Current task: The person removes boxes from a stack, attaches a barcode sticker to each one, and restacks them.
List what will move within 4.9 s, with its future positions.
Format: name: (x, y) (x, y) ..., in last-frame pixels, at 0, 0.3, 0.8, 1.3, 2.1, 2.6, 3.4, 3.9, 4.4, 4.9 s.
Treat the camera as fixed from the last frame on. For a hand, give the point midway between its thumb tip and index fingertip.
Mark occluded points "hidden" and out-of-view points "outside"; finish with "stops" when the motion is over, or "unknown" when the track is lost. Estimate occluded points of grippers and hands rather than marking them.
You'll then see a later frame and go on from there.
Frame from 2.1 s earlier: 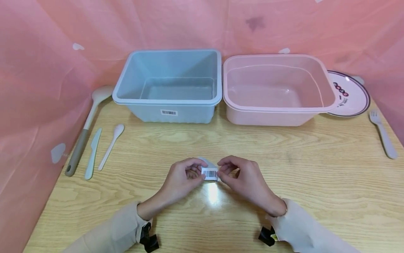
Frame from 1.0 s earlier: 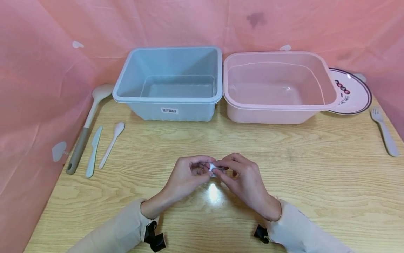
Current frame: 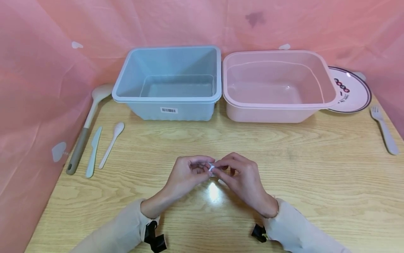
white barcode sticker: (212, 169) (213, 170) (215, 173) (216, 177) (220, 180) (218, 183) (221, 181) (223, 180) (228, 161) (238, 160)
left hand: (219, 168) (220, 169) (220, 165) (218, 165) (212, 162) (211, 163) (225, 181) (225, 180) (225, 163) (235, 162)
right hand: (219, 169) (221, 170) (222, 174) (224, 181) (229, 190) (229, 189) (232, 183) (234, 181) (246, 166) (254, 166)

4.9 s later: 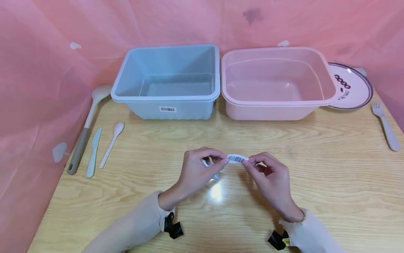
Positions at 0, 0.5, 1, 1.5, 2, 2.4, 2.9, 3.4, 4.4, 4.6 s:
white barcode sticker: (237, 159) (257, 144) (270, 123) (271, 115) (270, 112) stops
left hand: (234, 160) (254, 145) (270, 124) (272, 116) (269, 116) (268, 116) (271, 118) (276, 120) (273, 123) unknown
right hand: (253, 164) (273, 150) (283, 128) (286, 119) (286, 114) (287, 112) (290, 113) (281, 115) (284, 115) unknown

